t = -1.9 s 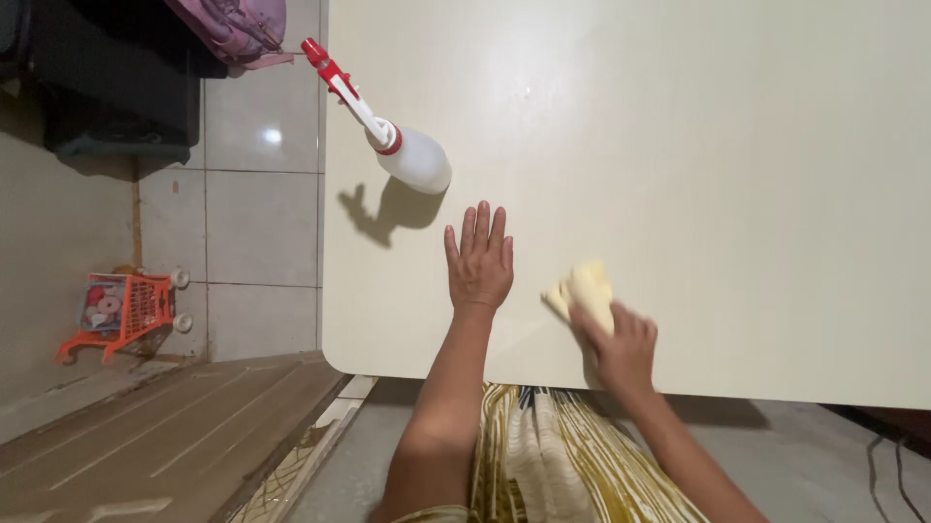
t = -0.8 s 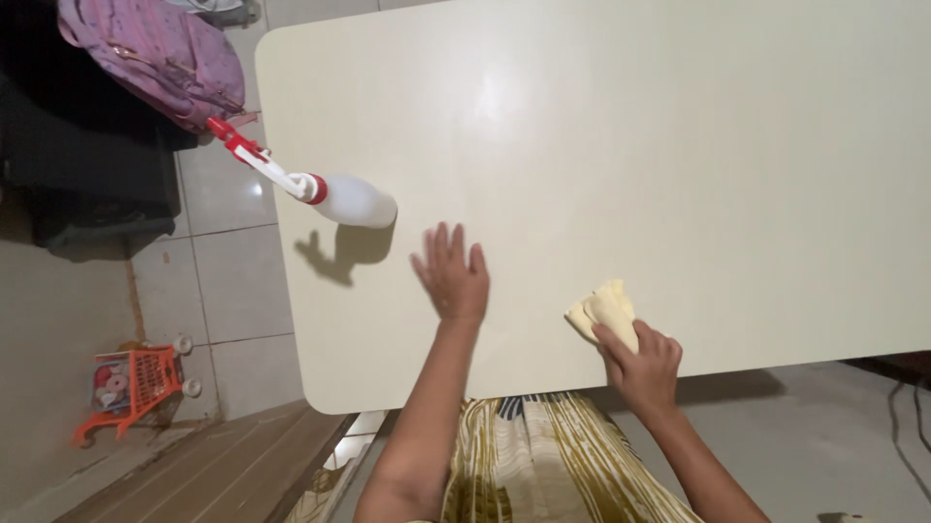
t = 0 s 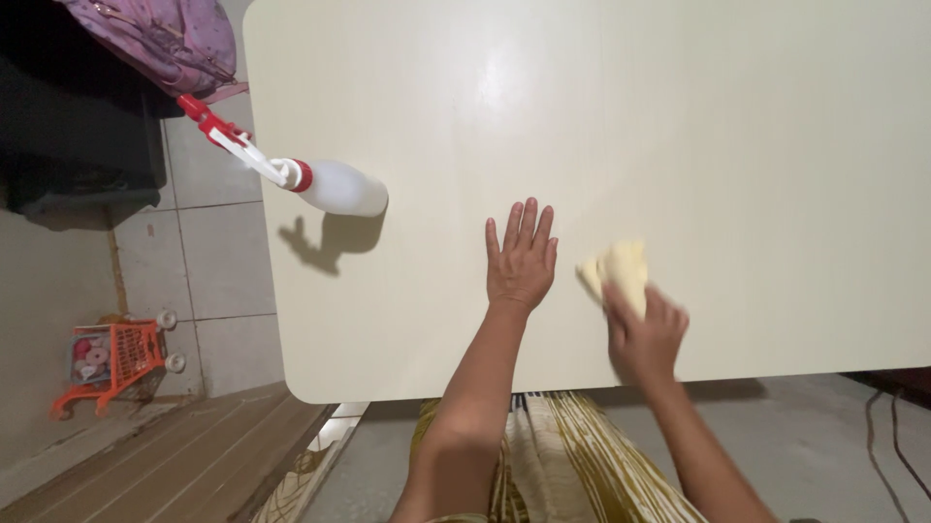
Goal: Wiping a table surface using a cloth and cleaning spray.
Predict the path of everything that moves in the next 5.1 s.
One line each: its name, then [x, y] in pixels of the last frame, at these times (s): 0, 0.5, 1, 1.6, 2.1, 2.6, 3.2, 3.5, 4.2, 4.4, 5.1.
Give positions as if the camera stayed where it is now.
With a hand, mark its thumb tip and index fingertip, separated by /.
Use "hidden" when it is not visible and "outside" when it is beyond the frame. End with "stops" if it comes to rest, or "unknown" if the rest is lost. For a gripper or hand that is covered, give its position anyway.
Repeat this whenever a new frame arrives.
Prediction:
pale yellow cloth: [620, 275] [616, 130] [620, 262] [624, 82] [592, 278] [583, 111] [459, 306] [524, 310] [480, 236] [484, 149] [500, 293]
left hand: [554, 242]/[548, 208] [554, 244]/[547, 210] [554, 242]/[547, 207] [554, 244]/[549, 209] [547, 245]/[539, 211] [555, 246]/[540, 213] [535, 287]/[528, 250] [523, 344]/[518, 298] [473, 261]/[479, 227] [483, 175]/[482, 136] [496, 321]/[510, 295]
right hand: [610, 312]/[607, 288] [610, 165]/[604, 143] [605, 299]/[606, 272] [610, 116]/[607, 92] [583, 315]/[578, 291] [576, 147]/[570, 124] [517, 338]/[514, 317] [570, 220]/[588, 186] stops

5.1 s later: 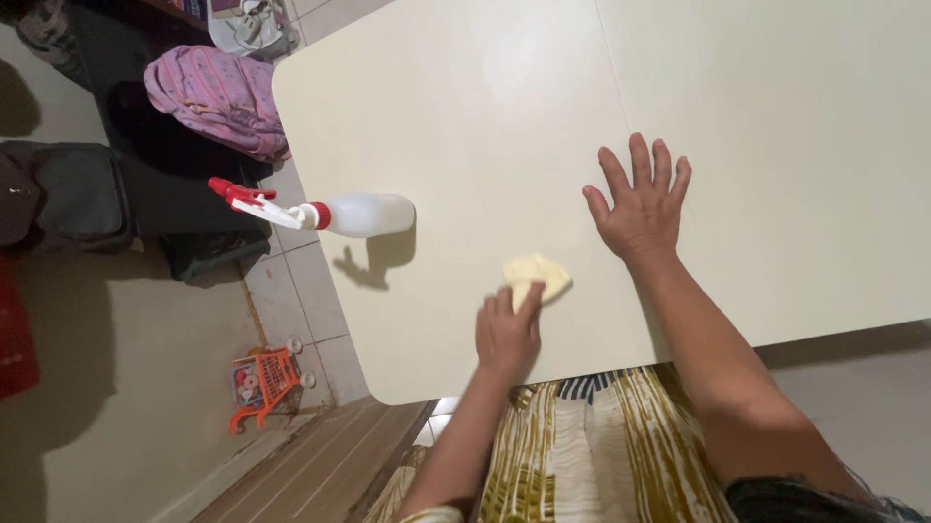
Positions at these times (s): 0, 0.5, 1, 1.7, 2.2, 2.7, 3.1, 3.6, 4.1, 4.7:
pale yellow cloth: [531, 282] [502, 152] [529, 225] [557, 307] [507, 124] [569, 308] [521, 122] [563, 298] [512, 115] [555, 235]
left hand: [532, 310]/[540, 282] [515, 184]/[514, 154] [533, 250]/[541, 225] [559, 334]/[569, 304] [518, 152]/[518, 122] [560, 336]/[584, 310] [526, 152]/[533, 124] [555, 329]/[578, 301] [513, 146]/[521, 118] [537, 267]/[565, 237]

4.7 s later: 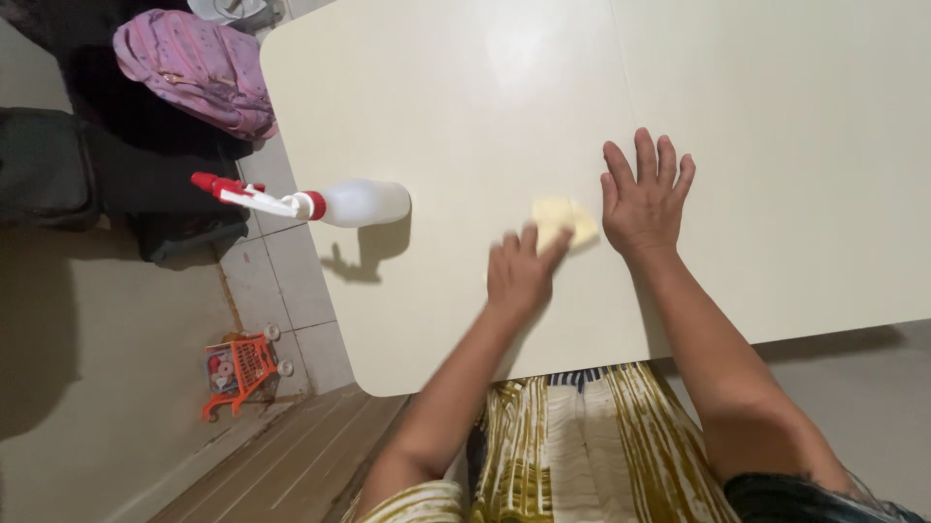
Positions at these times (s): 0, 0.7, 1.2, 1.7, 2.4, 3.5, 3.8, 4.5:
pale yellow cloth: [559, 228] [575, 291] [537, 99] [572, 292] [529, 179] [571, 295] [531, 176] [537, 252]
left hand: [538, 260]/[569, 231] [555, 320]/[589, 291] [537, 136]/[552, 98] [553, 325]/[588, 300] [520, 221]/[544, 183] [554, 330]/[586, 304] [514, 214]/[543, 178] [523, 287]/[548, 255]

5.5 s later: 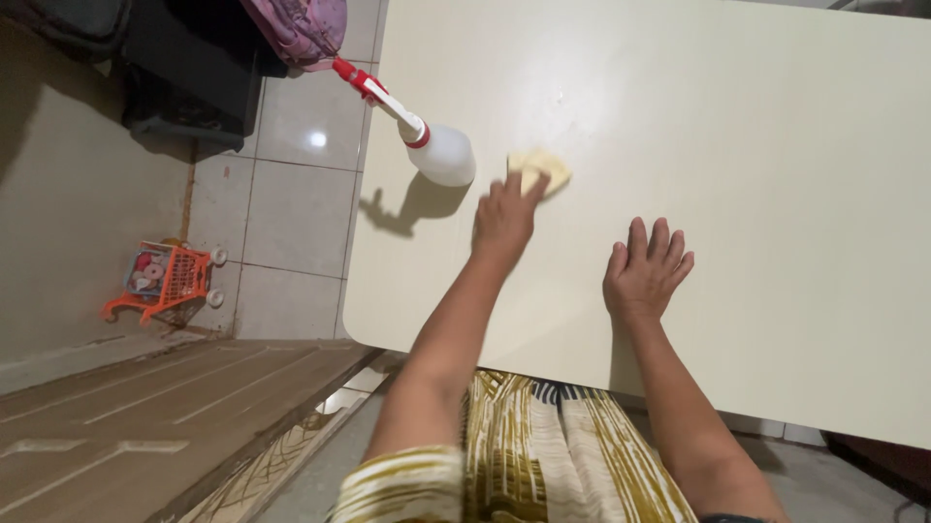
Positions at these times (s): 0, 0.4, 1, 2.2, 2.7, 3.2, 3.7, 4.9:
pale yellow cloth: [535, 176] [548, 261] [596, 245] [551, 229] [628, 164] [564, 350] [642, 214] [595, 327]
left hand: [514, 207]/[545, 176] [566, 293]/[561, 259] [504, 248]/[488, 218] [498, 248]/[484, 219] [497, 251]/[483, 221] [497, 247]/[483, 219] [568, 249]/[553, 214] [569, 246]/[554, 211]
right hand: [619, 248]/[637, 224] [618, 247]/[636, 222] [595, 282]/[602, 250] [572, 262]/[557, 238] [638, 196]/[642, 157] [589, 375]/[569, 357] [643, 250]/[652, 213] [613, 363]/[606, 331]

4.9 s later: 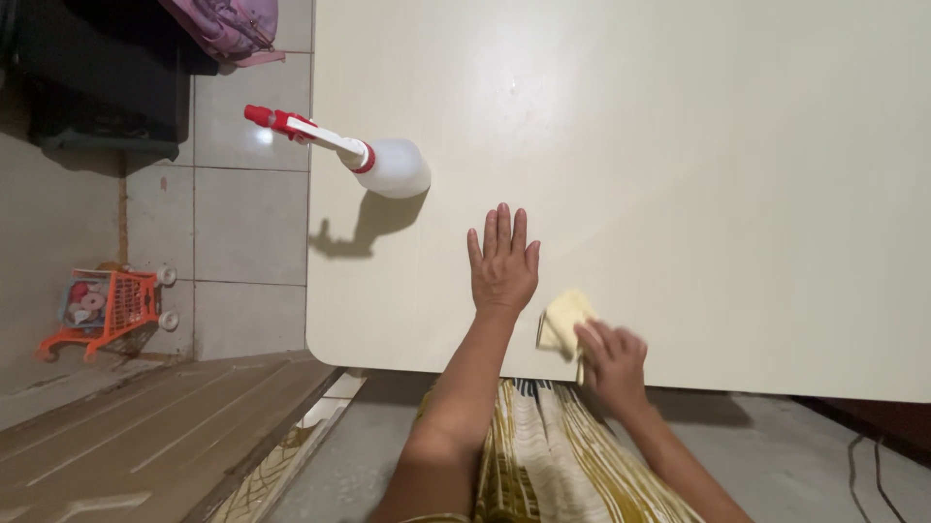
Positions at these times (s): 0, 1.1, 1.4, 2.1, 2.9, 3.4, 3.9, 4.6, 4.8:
pale yellow cloth: [569, 324] [596, 204] [609, 127] [573, 56] [652, 88] [645, 274] [674, 156] [670, 46] [661, 181]
left hand: [536, 245]/[518, 210] [538, 244]/[521, 210] [539, 242]/[522, 210] [550, 243]/[526, 207] [545, 242]/[523, 206] [623, 201]/[609, 171] [613, 205]/[604, 172] stops
right hand: [589, 357]/[580, 328] [616, 238]/[611, 203] [618, 167]/[625, 126] [579, 97]/[576, 62] [651, 129]/[664, 87] [666, 306]/[661, 278] [686, 192]/[689, 157] [674, 88]/[679, 44] [677, 221]/[677, 185]

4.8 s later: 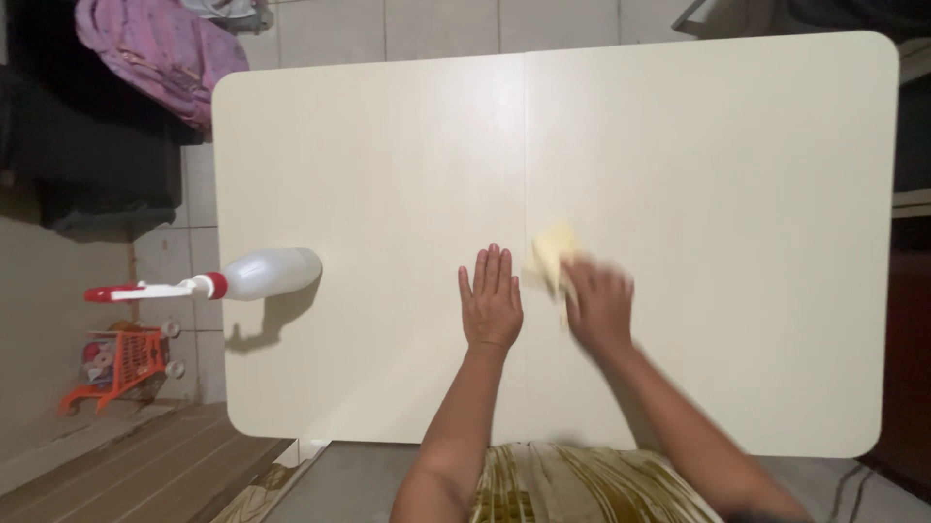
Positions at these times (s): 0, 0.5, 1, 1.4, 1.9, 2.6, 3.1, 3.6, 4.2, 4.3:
pale yellow cloth: [553, 257] [581, 172] [575, 387] [589, 175] [519, 278] [595, 278] [565, 347] [652, 261] [685, 136] [585, 188]
white spray bottle with red nozzle: [243, 278] [243, 278] [243, 278] [243, 278] [243, 278] [409, 294] [528, 312] [530, 304] [520, 292] [516, 286]
left hand: [515, 279]/[505, 250] [513, 279]/[502, 248] [511, 278]/[502, 247] [500, 275]/[494, 255] [338, 277]/[272, 295] [437, 274]/[394, 227] [549, 315]/[545, 270] [546, 304]/[536, 276] [538, 290]/[523, 257] [532, 282]/[519, 249]
right hand: [573, 294]/[566, 262] [598, 204]/[597, 169] [603, 407]/[586, 384] [592, 212]/[597, 174] [540, 298]/[536, 288] [613, 308]/[607, 288] [588, 366]/[578, 350] [654, 297]/[659, 273] [690, 153]/[686, 148] [607, 216]/[596, 201]

